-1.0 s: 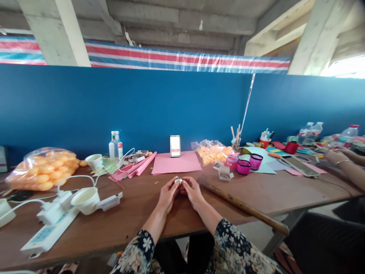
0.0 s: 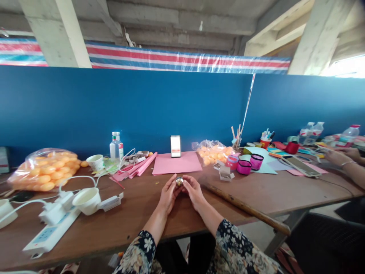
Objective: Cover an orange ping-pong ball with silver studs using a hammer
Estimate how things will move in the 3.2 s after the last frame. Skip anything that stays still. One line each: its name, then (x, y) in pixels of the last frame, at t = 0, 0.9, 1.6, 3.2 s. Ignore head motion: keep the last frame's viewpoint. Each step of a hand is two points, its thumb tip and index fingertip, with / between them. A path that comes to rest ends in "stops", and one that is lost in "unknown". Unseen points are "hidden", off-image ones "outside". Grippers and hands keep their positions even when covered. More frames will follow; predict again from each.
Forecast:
right hand: (185, 180)/(183, 177) (181, 184)/(181, 177) (185, 180)/(184, 178) (224, 171)/(225, 171)

